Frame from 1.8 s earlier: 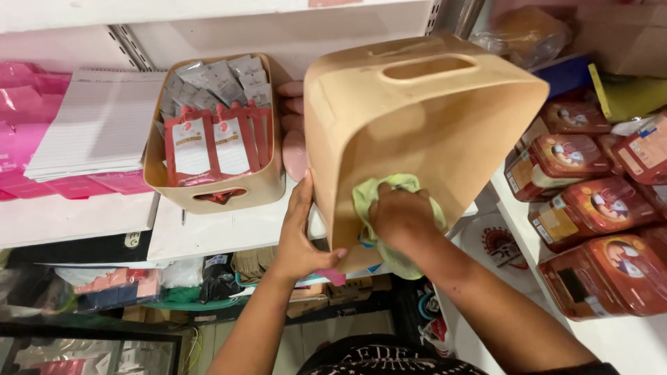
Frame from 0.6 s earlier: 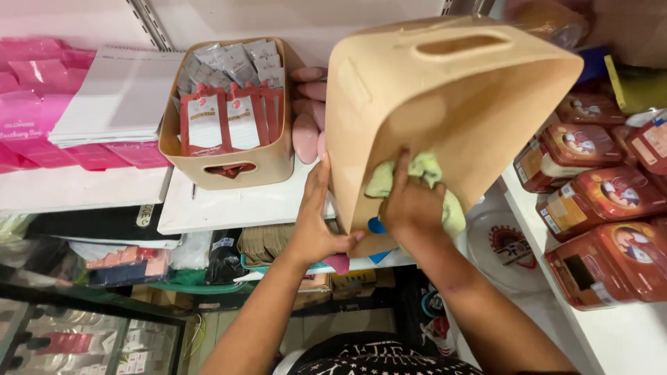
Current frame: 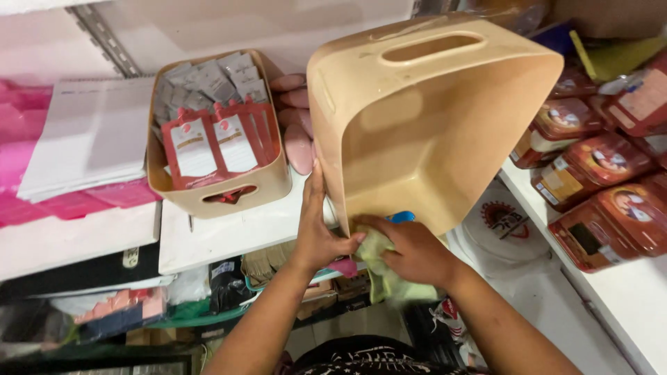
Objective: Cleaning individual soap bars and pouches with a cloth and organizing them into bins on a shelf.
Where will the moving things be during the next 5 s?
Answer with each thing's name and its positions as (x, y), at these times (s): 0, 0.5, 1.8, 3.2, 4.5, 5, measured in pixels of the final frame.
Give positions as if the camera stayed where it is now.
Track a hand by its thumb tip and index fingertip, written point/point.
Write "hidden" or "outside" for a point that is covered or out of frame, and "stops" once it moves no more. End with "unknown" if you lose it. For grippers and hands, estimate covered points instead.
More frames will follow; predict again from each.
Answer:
beige plastic bin: (422, 125) (489, 131) (504, 173) (446, 108) (454, 122) (454, 122)
light green cloth: (388, 269) (499, 296) (526, 301) (479, 201) (304, 183) (294, 187)
left hand: (367, 237)/(314, 164) (421, 175)/(393, 124) (423, 142)/(416, 111) (369, 98)/(358, 81) (292, 186)/(308, 160) (268, 196)/(293, 167)
right hand: (381, 252)/(361, 214) (515, 295)/(551, 227) (536, 290)/(554, 241) (499, 169)/(510, 140) (305, 188)/(298, 146) (291, 220)/(291, 173)

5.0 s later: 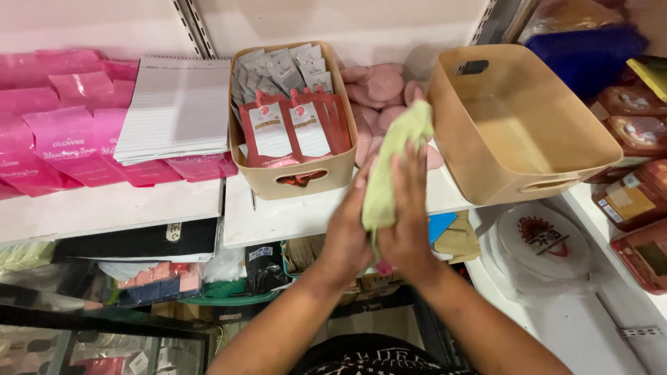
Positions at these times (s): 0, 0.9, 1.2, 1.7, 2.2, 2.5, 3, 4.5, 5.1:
light green cloth: (391, 172) (444, 203) (447, 215) (444, 249) (425, 236) (427, 228) (416, 245) (435, 242) (427, 234)
pink oval soap bar: (395, 178) (422, 183) (419, 173) (448, 188) (415, 174) (413, 179) (492, 116) hidden (459, 114)
pink oval soap bar: hidden hidden hidden (415, 149) (415, 149) (415, 149) hidden hidden (422, 166)
left hand: (359, 179)/(380, 154) (414, 202)/(423, 162) (420, 194)/(425, 169) (439, 188)/(447, 174) (401, 176)/(411, 163) (411, 183)/(411, 164) (487, 128)/(473, 82) (482, 125)/(482, 116) (423, 161)/(433, 150)
right hand: (380, 204)/(393, 157) (437, 228)/(454, 182) (443, 242)/(449, 199) (458, 202)/(457, 172) (431, 180)/(442, 149) (445, 160)/(439, 153) (412, 202)/(418, 180) (420, 215)/(415, 186) (430, 226)/(427, 201)

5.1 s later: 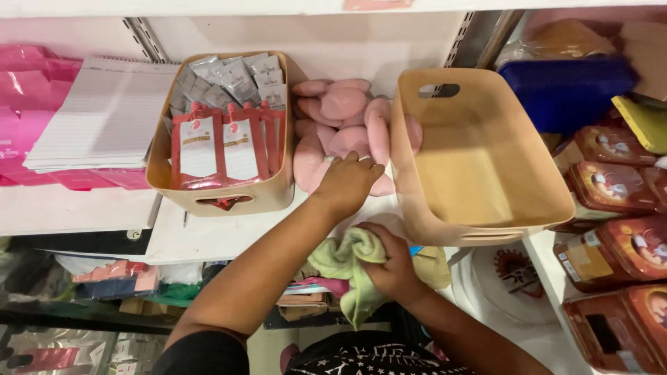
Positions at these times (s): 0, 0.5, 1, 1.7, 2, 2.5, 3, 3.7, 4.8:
light green cloth: (352, 266) (384, 189) (320, 185) (347, 190) (323, 206) (360, 193) (360, 236) (360, 248) (369, 237)
pink oval soap bar: (377, 184) (349, 179) (322, 167) (343, 172) (329, 158) (350, 166) (368, 161) (450, 113) (441, 138)
left hand: (365, 183)/(378, 171) (325, 167)/(337, 160) (291, 179)/(316, 155) (315, 202)/(320, 157) (272, 162)/(326, 143) (330, 191)/(347, 161) (363, 195)/(349, 157) (445, 121)/(445, 75) (446, 126)/(453, 117)
right hand: (358, 256)/(357, 228) (375, 225)/(418, 176) (310, 198)/(339, 146) (345, 192)/(362, 148) (319, 246)/(311, 214) (364, 170)/(372, 133) (364, 192)/(369, 170) (363, 232)/(366, 193) (371, 231)/(373, 197)

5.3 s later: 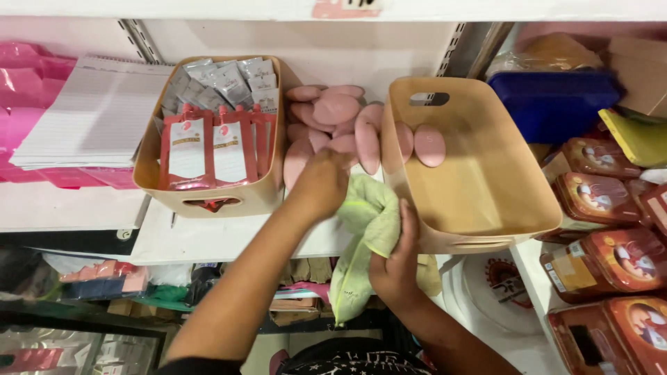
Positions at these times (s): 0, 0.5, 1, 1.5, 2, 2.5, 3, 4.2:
light green cloth: (363, 237) (364, 217) (306, 211) (347, 215) (300, 223) (340, 230) (338, 251) (363, 281)
pink oval soap bar: hidden (314, 196) (314, 206) (314, 216) (317, 217) (320, 219) (356, 134) (476, 151)
left hand: (343, 170)/(351, 168) (316, 212)/(320, 187) (286, 211)/(316, 196) (291, 213)/(305, 190) (299, 211)/(324, 191) (317, 223)/(330, 205) (341, 135)/(329, 95) (466, 132)/(479, 91)
right hand: (378, 237)/(407, 205) (373, 225)/(400, 195) (302, 235)/(298, 189) (359, 188)/(367, 162) (292, 246)/(290, 199) (353, 186)/(353, 167) (346, 222)/(355, 189) (340, 240)/(347, 211)

